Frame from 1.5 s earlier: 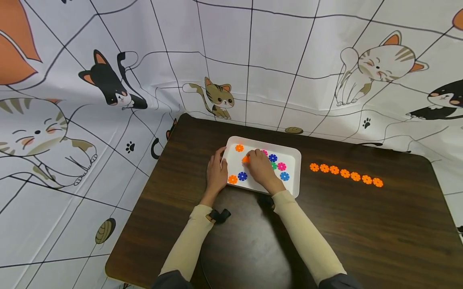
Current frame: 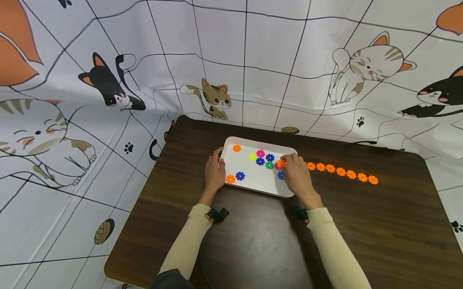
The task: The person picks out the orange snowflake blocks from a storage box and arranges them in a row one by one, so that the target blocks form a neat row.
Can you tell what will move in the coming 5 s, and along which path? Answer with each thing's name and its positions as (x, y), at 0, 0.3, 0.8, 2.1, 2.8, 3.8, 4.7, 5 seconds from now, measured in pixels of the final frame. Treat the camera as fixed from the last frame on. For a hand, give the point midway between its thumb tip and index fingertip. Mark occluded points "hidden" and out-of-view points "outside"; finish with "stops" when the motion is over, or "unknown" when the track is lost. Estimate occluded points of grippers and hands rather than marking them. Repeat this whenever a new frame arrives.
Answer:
orange snowflake block: (281, 164) (291, 164) (308, 168) (356, 178) (372, 180) (385, 182) stops
right hand: (279, 164) (288, 165) (304, 167) (350, 176) (367, 179) (382, 180) (379, 180) (368, 177)

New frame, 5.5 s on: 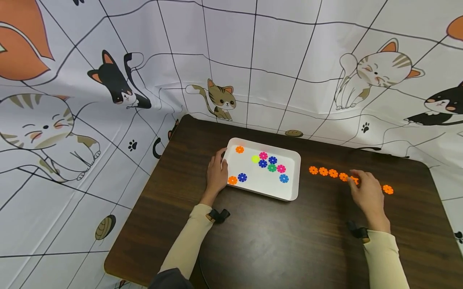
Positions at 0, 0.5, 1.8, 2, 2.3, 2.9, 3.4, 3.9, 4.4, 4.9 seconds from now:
right hand: (345, 175) (321, 170) (282, 164) (275, 163) (266, 162) (254, 158) (244, 156) (238, 152) stops

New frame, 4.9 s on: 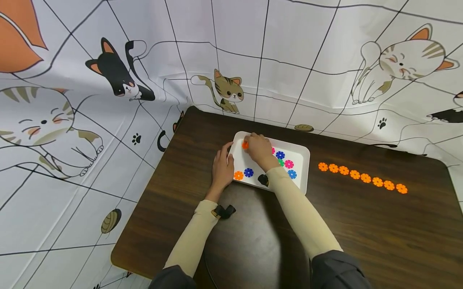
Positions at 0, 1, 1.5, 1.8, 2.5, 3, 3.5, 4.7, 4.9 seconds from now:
orange snowflake block: (246, 145) (249, 149) (261, 153) (268, 156) (289, 161) (315, 166) (341, 175) (386, 184) (391, 185)
right hand: (242, 146) (248, 149) (257, 153) (265, 156) (286, 160) (311, 165) (336, 174) (382, 182) (386, 183)

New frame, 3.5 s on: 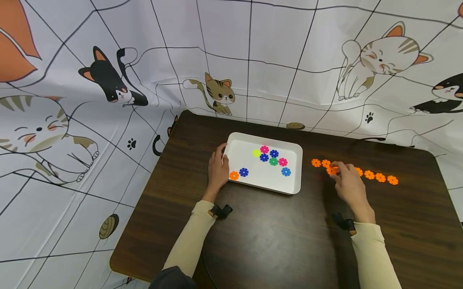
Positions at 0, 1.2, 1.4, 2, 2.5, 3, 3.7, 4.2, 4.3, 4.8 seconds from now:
orange snowflake block: (332, 170) (376, 176) (381, 177) (394, 179) (404, 181) stops
right hand: (328, 169) (373, 175) (376, 175) (392, 177) (402, 181) (405, 182) (402, 181) (387, 173) (383, 172) (362, 168)

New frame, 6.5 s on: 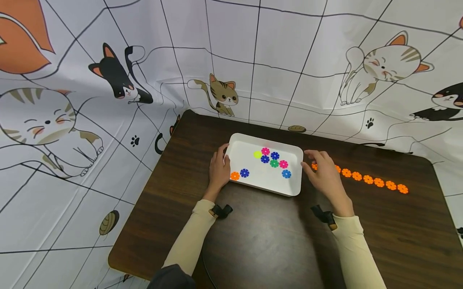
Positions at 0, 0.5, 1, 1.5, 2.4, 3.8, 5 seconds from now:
right hand: (301, 159) (277, 159) (257, 163) (248, 167) (234, 175) (238, 171) (228, 172)

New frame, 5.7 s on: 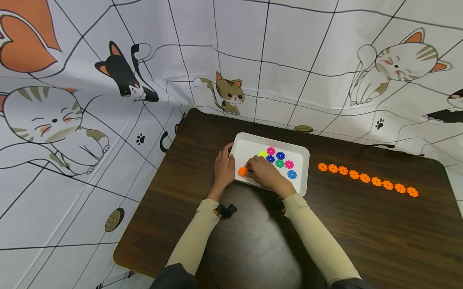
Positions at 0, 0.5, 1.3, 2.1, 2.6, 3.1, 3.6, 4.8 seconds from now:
orange snowflake block: (243, 171) (259, 170) (294, 170) (328, 172) (349, 177) (366, 180) (382, 184) (416, 191)
right hand: (244, 170) (260, 171) (294, 172) (328, 174) (348, 180) (364, 183) (380, 186) (418, 193)

